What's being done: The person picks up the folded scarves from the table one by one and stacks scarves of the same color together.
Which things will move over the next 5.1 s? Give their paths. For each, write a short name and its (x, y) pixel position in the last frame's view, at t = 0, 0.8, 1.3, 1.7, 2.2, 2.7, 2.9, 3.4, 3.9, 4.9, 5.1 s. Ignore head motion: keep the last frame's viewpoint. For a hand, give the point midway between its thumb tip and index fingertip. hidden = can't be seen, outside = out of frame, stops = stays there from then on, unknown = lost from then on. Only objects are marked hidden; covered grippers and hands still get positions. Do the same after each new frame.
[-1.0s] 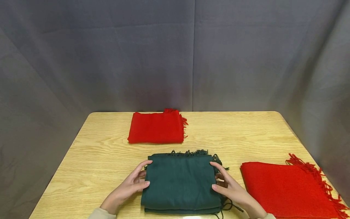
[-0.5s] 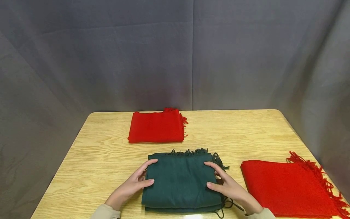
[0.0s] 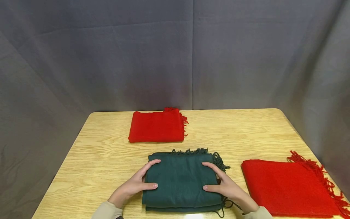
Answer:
stack of folded dark green scarves: (182, 180) (181, 179) (183, 178) (187, 173) (192, 169) (194, 162) (197, 160) (200, 154) (205, 146) (213, 132) (214, 130)
left hand: (161, 168) (163, 170) (164, 168) (168, 163) (172, 159) (173, 153) (175, 151) (179, 145) (183, 138) (189, 124) (191, 121)
right hand: (202, 170) (201, 170) (203, 170) (207, 167) (212, 163) (214, 156) (216, 154) (220, 148) (225, 139) (231, 125) (232, 122)

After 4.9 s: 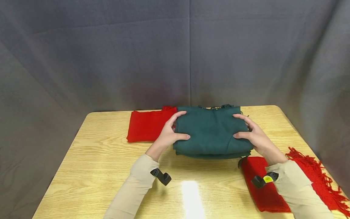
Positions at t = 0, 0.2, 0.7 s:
stack of folded dark green scarves: (212, 131) (213, 128) (216, 123)
left hand: (188, 123) (190, 120) (193, 116)
right hand: (229, 124) (231, 120) (233, 116)

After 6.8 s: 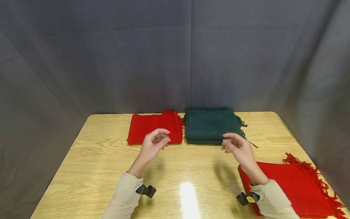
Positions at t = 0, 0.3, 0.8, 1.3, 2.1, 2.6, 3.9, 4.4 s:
left hand: (171, 135) (166, 137) (157, 138) (149, 137) (144, 133) (140, 129) (132, 124) (137, 124)
right hand: (221, 137) (219, 139) (216, 140) (210, 140) (192, 134) (185, 129) (171, 125) (173, 123)

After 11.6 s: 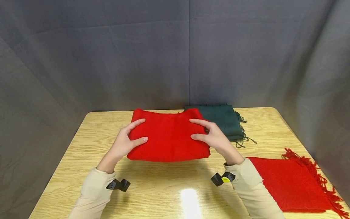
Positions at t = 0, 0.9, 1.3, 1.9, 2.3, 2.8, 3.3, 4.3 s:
folded red scarf: (168, 136) (176, 145) (179, 150) (182, 159) (184, 165) (183, 171) (183, 174) (184, 174)
left hand: (149, 128) (151, 137) (153, 141) (155, 149) (159, 156) (160, 161) (162, 164) (161, 159)
right hand: (191, 127) (200, 136) (202, 140) (205, 149) (206, 155) (205, 161) (207, 164) (222, 165)

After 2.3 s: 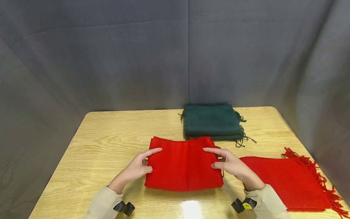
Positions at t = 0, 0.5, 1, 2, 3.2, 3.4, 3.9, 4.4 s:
folded red scarf: (183, 165) (183, 171) (183, 174) stops
left hand: (158, 155) (160, 161) (162, 163) (161, 158) (195, 156) (200, 155) (214, 158) (228, 163)
right hand: (206, 155) (205, 160) (206, 163) (221, 165) (248, 161) (252, 160) (267, 157) (280, 159)

